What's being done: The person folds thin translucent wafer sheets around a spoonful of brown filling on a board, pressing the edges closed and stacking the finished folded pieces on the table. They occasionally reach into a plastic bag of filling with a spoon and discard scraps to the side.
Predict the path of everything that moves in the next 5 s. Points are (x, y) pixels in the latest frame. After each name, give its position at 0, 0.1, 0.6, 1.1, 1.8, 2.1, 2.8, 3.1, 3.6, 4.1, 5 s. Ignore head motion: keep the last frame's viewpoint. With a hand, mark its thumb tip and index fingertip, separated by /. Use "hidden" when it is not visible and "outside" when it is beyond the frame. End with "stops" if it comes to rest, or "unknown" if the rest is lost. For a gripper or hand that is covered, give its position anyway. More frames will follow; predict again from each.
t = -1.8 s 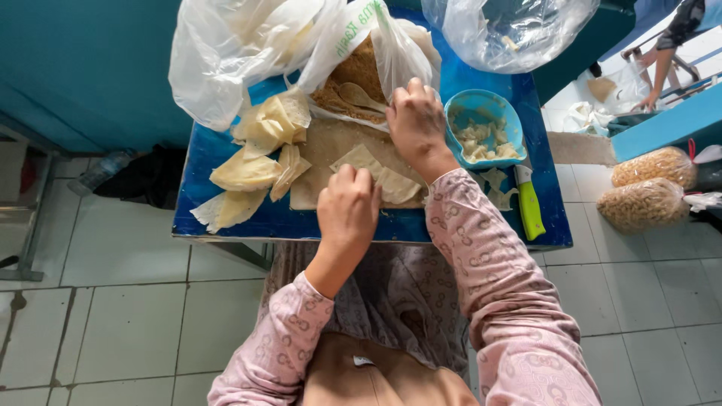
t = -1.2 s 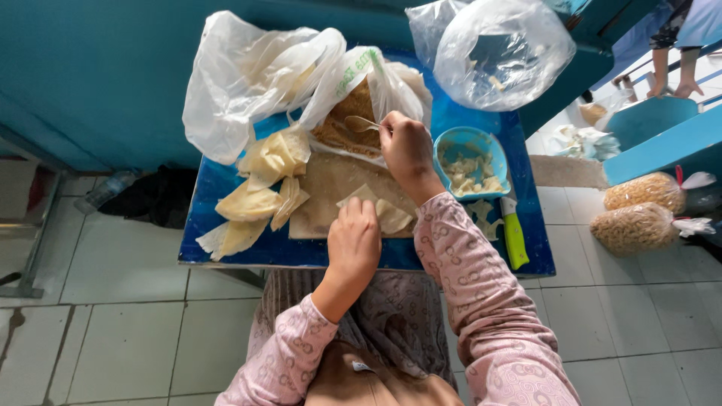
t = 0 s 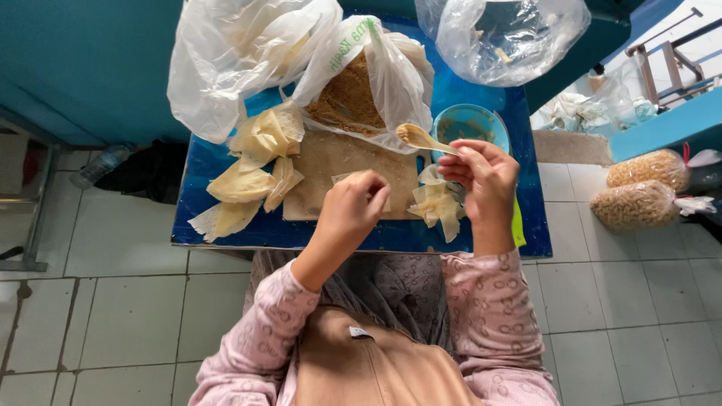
small plastic spoon: (426, 141) (446, 148) (418, 194) (395, 199) (349, 108) stops
thin translucent wafer sheet: (384, 203) (384, 203) (399, 191) (389, 195) (391, 187) (391, 187) (387, 185) (387, 184) (389, 186) (389, 178) (393, 187)
left hand: (386, 189)/(381, 190) (411, 178)/(409, 176) (378, 184)/(374, 186) (371, 196)/(368, 183) (378, 201)/(377, 186) (383, 199)/(380, 197) (383, 201)/(376, 185) (385, 201)/(382, 196) (376, 208)/(376, 199) (382, 196)/(377, 196) (380, 205)/(383, 189)
right hand: (466, 147)/(456, 144) (487, 159)/(477, 154) (456, 196)/(447, 195) (420, 225)/(416, 215) (396, 167)/(399, 156) (403, 194)/(407, 190) (397, 192)/(399, 181) (395, 201)/(395, 196) (395, 197)/(401, 196) (393, 199)/(393, 193) (391, 202)/(393, 196)

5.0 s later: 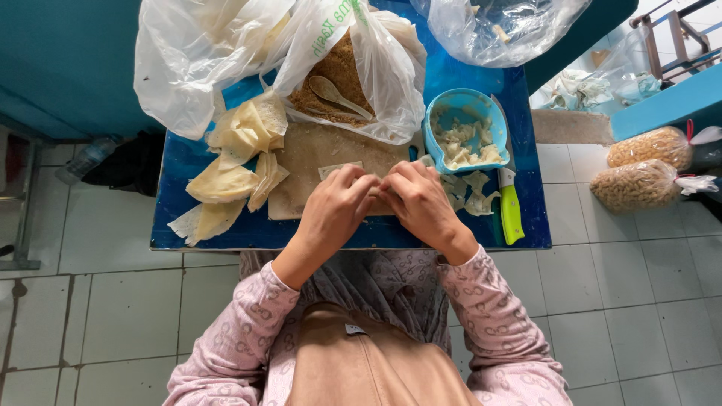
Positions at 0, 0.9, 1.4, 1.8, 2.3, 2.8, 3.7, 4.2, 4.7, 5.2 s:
small plastic spoon: (336, 96) (336, 96) (336, 96) (336, 96) (336, 96) (334, 92) (341, 75) (362, 172) (366, 178) (329, 88)
thin translucent wafer sheet: (377, 187) (381, 179) (374, 180) (387, 156) outside hidden hidden hidden hidden hidden
thin translucent wafer sheet: (335, 170) (335, 170) (335, 170) (335, 170) (335, 170) (335, 170) (335, 170) (335, 170) (334, 189) (336, 184)
left hand: (370, 200)/(373, 183) (374, 191)/(380, 169) (332, 166)/(336, 143) (329, 179)/(325, 161) (338, 178)/(332, 173) (333, 181)/(325, 165) (324, 181)/(317, 183) (316, 183)/(313, 181) (325, 185)/(323, 180) (333, 189)/(330, 186)
right hand: (382, 196)/(384, 189) (385, 194)/(381, 180) (378, 188)/(379, 180) (393, 162)/(396, 158) outside (360, 106)/(367, 105) (363, 64)/(359, 68) (403, 170)/(396, 168) (406, 176)/(400, 174) (359, 120)/(357, 104)

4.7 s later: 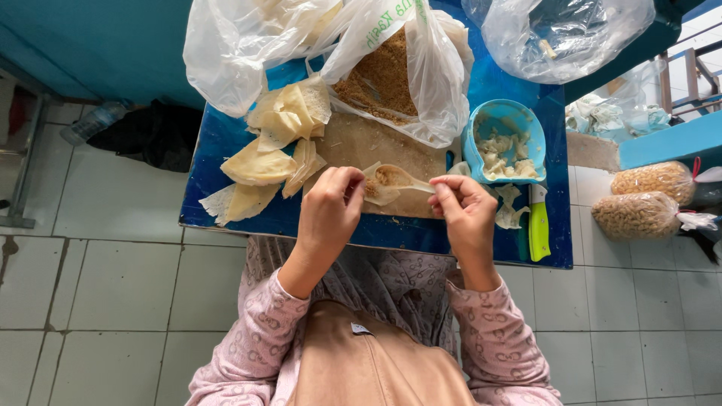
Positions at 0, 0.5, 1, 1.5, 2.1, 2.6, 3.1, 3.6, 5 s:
small plastic spoon: (402, 180) (381, 86) stops
thin translucent wafer sheet: (380, 189) (381, 186) (376, 184) (374, 185) (376, 179) (376, 176) (376, 175) (374, 180) (433, 133)
left hand: (361, 183)/(359, 178) (367, 188)/(365, 184) (371, 191)/(366, 190) (361, 194)/(368, 184) (372, 190)/(365, 188) (370, 188)/(363, 183) (369, 185)/(366, 179) (369, 192)/(360, 185) (343, 172)/(331, 137)
right hand: (441, 183)/(434, 181) (404, 122)/(404, 106) (393, 179)/(393, 174) (379, 189)/(381, 185) (382, 189)/(387, 187) (380, 194)/(381, 187) (379, 187)/(382, 178) (376, 195)/(377, 186) (440, 144)/(436, 135)

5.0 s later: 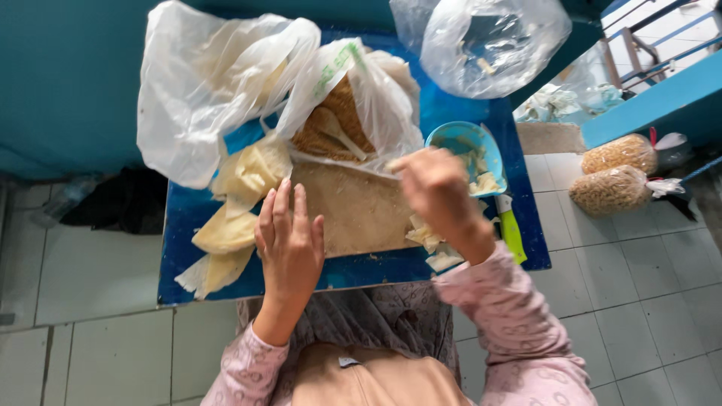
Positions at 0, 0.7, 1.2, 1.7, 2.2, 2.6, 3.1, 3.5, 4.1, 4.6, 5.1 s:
stack of pale yellow wafer sheets: (226, 230) (226, 230) (228, 225) (246, 204) (276, 203) (238, 220) (308, 230) (310, 221) (303, 225) (298, 228) (314, 226)
thin translucent wafer sheet: hidden hidden hidden hidden hidden (327, 185) (328, 193) (329, 198) (324, 192) (309, 205) (309, 205)
left hand: (317, 216)/(298, 187) (264, 223)/(253, 213) (218, 238)/(207, 222) (235, 207)/(242, 171) (257, 196)/(266, 174) (201, 213)/(214, 197) (303, 207)/(312, 198) (314, 185)/(311, 181) (308, 188)/(291, 176) (280, 183)/(301, 180) (299, 205)/(321, 184)
right hand: (403, 174)/(397, 166) (340, 175)/(342, 172) (248, 226)/(238, 206) (270, 204)/(268, 195) (302, 185)/(295, 186) (353, 160)/(345, 157) (343, 189)/(327, 188) (345, 179)/(349, 177) (349, 173)/(355, 171) (413, 191)/(414, 189) (331, 208)/(326, 191)

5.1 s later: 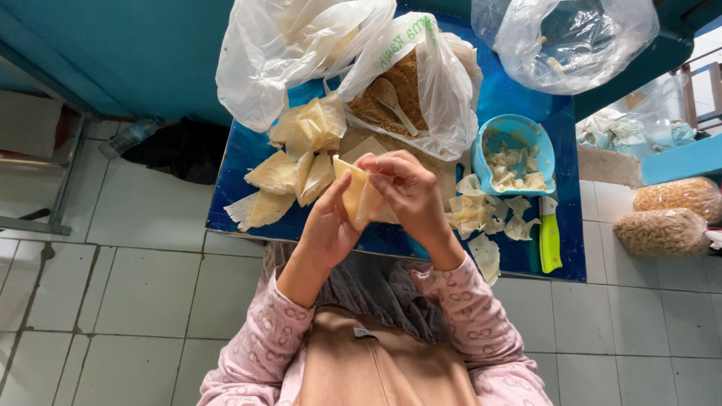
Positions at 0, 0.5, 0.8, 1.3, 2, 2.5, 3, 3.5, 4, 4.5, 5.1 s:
stack of pale yellow wafer sheets: (357, 192) (330, 187) (353, 196) (344, 205) (351, 203) (349, 172) (336, 173) (348, 183) (353, 190) (324, 197) (351, 201)
thin translucent wafer sheet: hidden (376, 180) (376, 187) (369, 191) (384, 218) (372, 170) (368, 165) (360, 160) stops
thin translucent wafer sheet: hidden hidden hidden hidden hidden hidden hidden hidden hidden (379, 173) (360, 179)
left hand: (344, 172)/(368, 157) (310, 167)/(334, 155) (372, 204)/(369, 185) (352, 191)/(359, 191) (369, 212)/(367, 211) (358, 170)/(352, 169) (349, 169)/(339, 158) (331, 171)/(354, 152) (347, 185)/(362, 162) (301, 180)/(315, 163) (368, 198)/(361, 192)
right hand: (374, 180)/(373, 162) (388, 183)/(384, 174) (383, 193)/(379, 180) (384, 196)/(379, 189) (389, 223)/(380, 194) (383, 160)/(382, 157) (379, 156)/(381, 151) (360, 187)/(359, 186) (367, 195)/(363, 192) (404, 171)/(398, 171) (381, 183)/(378, 181)

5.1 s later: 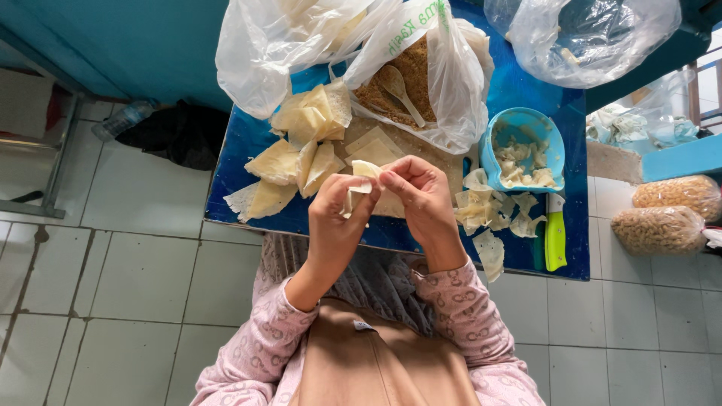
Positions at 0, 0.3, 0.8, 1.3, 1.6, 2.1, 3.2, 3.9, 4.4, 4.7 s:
stack of pale yellow wafer sheets: (357, 194) (356, 192) (359, 186) (337, 214) (356, 211) (346, 195) (324, 185) (345, 192) (336, 194) (319, 208)
thin translucent wafer sheet: (367, 171) (372, 190) (366, 183) (421, 163) (403, 166) (377, 171) (373, 164) stops
left hand: (375, 191)/(367, 184) (358, 181)/(361, 173) (361, 184)/(362, 171) (327, 190)/(345, 189) (355, 193)/(363, 195) (359, 181)/(352, 185) (353, 185)/(349, 174) (355, 187)/(346, 182) (352, 192)/(340, 176) (310, 187)/(326, 169)
right hand: (388, 175)/(385, 173) (394, 177)/(385, 179) (386, 185)/(381, 186) (434, 174)/(430, 176) (411, 193)/(401, 172) (395, 170)/(398, 154) (382, 189)/(382, 184) (384, 167)/(386, 159) (386, 166)/(385, 155) (348, 226)/(352, 206)

